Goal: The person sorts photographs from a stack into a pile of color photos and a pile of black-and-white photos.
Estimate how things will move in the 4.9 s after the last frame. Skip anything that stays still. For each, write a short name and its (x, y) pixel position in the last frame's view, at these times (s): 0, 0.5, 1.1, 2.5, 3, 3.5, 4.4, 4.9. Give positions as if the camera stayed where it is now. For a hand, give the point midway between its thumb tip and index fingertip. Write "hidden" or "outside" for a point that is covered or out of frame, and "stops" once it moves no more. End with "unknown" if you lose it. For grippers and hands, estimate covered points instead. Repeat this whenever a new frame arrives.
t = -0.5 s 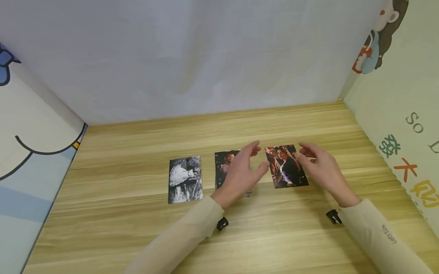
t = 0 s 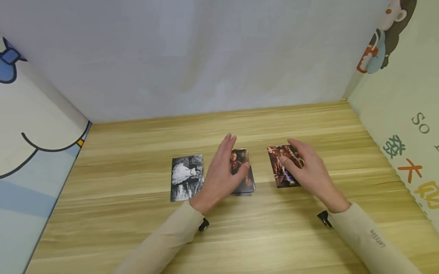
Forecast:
dark color photo of an embracing couple: (236, 171) (236, 171) (236, 171) (234, 171) (235, 172) (236, 169) (238, 163) (240, 161)
left hand: (238, 148) (223, 156) (221, 162) (219, 170) (221, 170) (220, 164) (218, 158) (219, 158)
right hand: (278, 148) (263, 152) (249, 157) (241, 163) (244, 164) (246, 161) (249, 157) (252, 154)

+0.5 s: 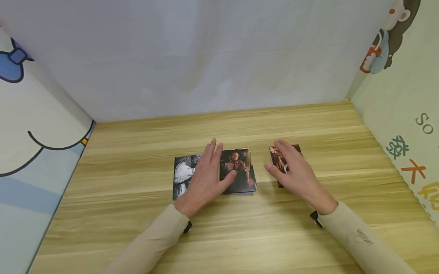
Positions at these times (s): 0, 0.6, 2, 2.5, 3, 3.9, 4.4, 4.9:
dark color photo of an embracing couple: (238, 170) (238, 170) (236, 170) (237, 171) (238, 168) (240, 162) (242, 161) (244, 155)
left hand: (225, 156) (223, 161) (221, 169) (223, 170) (222, 164) (220, 158) (221, 157) (224, 152)
right hand: (265, 152) (251, 157) (243, 163) (246, 164) (248, 161) (251, 156) (254, 154) (257, 150)

